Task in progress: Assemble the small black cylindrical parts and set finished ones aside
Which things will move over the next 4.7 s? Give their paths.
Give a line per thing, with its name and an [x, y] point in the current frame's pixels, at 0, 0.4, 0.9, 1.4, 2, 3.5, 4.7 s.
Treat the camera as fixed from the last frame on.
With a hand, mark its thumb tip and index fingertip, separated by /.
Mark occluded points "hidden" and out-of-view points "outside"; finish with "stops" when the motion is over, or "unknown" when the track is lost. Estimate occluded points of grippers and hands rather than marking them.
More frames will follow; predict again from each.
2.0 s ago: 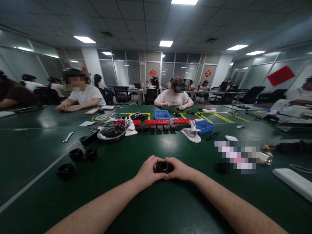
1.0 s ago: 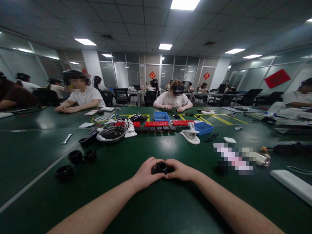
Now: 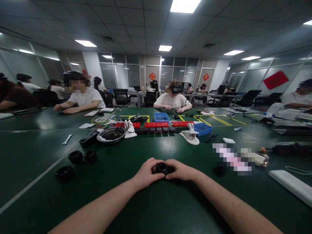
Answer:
right hand: [166, 179]/[162, 170] [166, 178]/[163, 172] [161, 178]/[166, 170] [165, 178]/[161, 169] [162, 179]/[165, 170] [160, 176]/[165, 168] [159, 178]/[164, 168]

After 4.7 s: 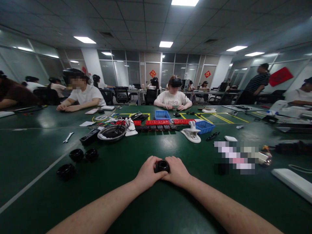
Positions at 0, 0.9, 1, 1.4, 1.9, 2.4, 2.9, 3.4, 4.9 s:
right hand: [160, 177]/[165, 166] [166, 178]/[166, 171] [165, 179]/[166, 170] [162, 180]/[165, 166] [166, 178]/[164, 170] [160, 174]/[166, 167] [166, 177]/[164, 169] [161, 175]/[166, 167] [163, 180]/[163, 166]

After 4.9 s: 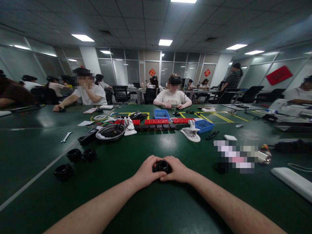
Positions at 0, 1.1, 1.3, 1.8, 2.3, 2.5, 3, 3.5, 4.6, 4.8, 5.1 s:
right hand: [162, 180]/[162, 165] [161, 178]/[164, 167] [159, 178]/[164, 166] [166, 176]/[162, 168] [163, 178]/[166, 168] [160, 176]/[165, 166] [167, 174]/[163, 169] [166, 177]/[163, 168] stops

